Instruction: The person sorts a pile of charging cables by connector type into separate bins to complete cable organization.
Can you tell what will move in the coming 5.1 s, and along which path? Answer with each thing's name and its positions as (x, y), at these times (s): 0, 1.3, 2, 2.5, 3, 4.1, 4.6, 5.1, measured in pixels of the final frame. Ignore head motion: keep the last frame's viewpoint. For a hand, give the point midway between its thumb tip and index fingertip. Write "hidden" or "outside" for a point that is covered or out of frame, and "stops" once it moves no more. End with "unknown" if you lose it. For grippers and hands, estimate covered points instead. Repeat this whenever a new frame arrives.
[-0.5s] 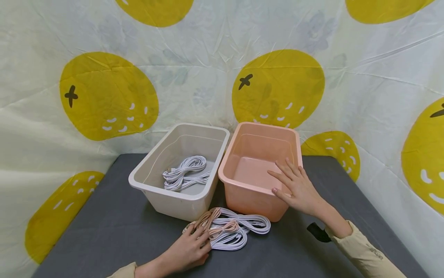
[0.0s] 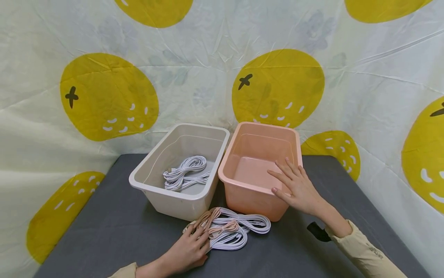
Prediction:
white coiled cable: (216, 242) (214, 245) (208, 232) (212, 230) (214, 225) (202, 201) (183, 171) (178, 146)
small pink coiled cable: (223, 229) (223, 231) (219, 220) (221, 215) (239, 236) (237, 231) stops
left hand: (211, 251) (209, 252) (205, 238) (207, 238) (209, 232) (194, 207) (176, 177) (172, 152)

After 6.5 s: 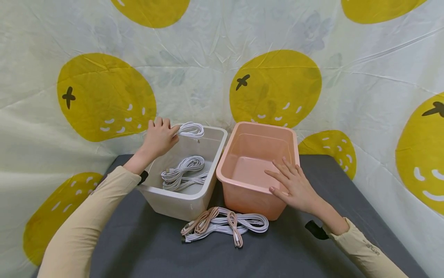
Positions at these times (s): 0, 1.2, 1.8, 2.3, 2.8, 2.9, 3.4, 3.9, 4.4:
white coiled cable: (181, 131) (198, 179) stops
left hand: (178, 132) (180, 139) (183, 164) (188, 181) (199, 202) (202, 205) (223, 224) (232, 224) (233, 220)

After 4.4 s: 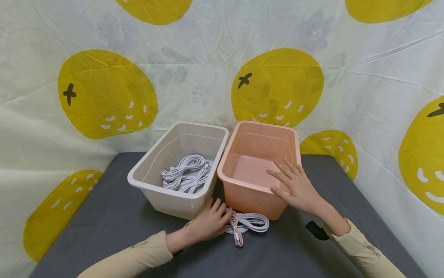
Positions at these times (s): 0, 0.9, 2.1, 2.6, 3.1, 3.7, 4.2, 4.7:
white coiled cable: (242, 219) (242, 219) (242, 220) (242, 216) (243, 218) (241, 219) (231, 214) (213, 196)
larger peach coiled cable: hidden hidden (190, 222) (195, 227) (201, 230) stops
left hand: (234, 219) (236, 216) (236, 215) (236, 207) (238, 210) (237, 212) (228, 210) (210, 193)

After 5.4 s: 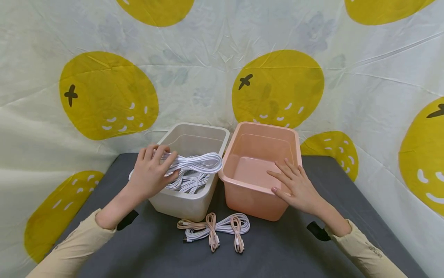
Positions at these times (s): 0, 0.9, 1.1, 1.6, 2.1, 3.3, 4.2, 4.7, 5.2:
white coiled cable: (185, 163) (179, 129) (182, 128) (193, 163) stops
left hand: (180, 162) (179, 129) (182, 128) (186, 131) (184, 132) (202, 184) (220, 222) (233, 229) (238, 227)

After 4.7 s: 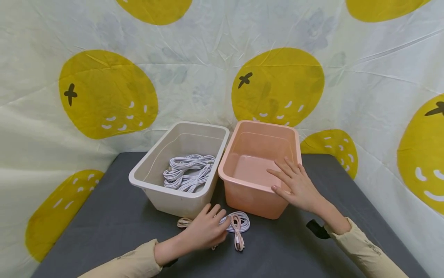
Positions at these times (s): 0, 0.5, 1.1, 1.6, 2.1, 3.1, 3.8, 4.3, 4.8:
white coiled cable: (226, 223) (226, 223) (226, 223) (232, 224) (232, 221) (245, 216) (233, 217) (218, 203) (190, 169)
small pink coiled cable: (237, 232) (237, 232) (237, 232) (237, 232) (239, 235) (249, 234) (256, 235) stops
larger peach coiled cable: (189, 224) (189, 224) (189, 224) (189, 224) (194, 224) (198, 230) (205, 230) stops
left hand: (233, 228) (238, 226) (240, 226) (241, 224) (240, 218) (260, 217) (258, 219) (241, 203) (214, 167)

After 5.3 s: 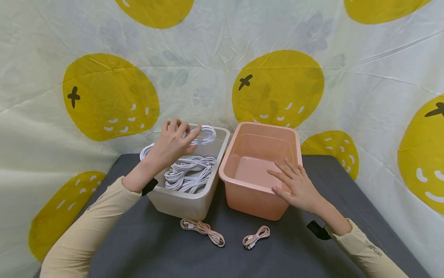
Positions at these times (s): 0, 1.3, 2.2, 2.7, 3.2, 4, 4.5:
white coiled cable: (178, 144) (187, 159) stops
left hand: (202, 137) (195, 127) (195, 156) (204, 175) (215, 204) (226, 236) (227, 245)

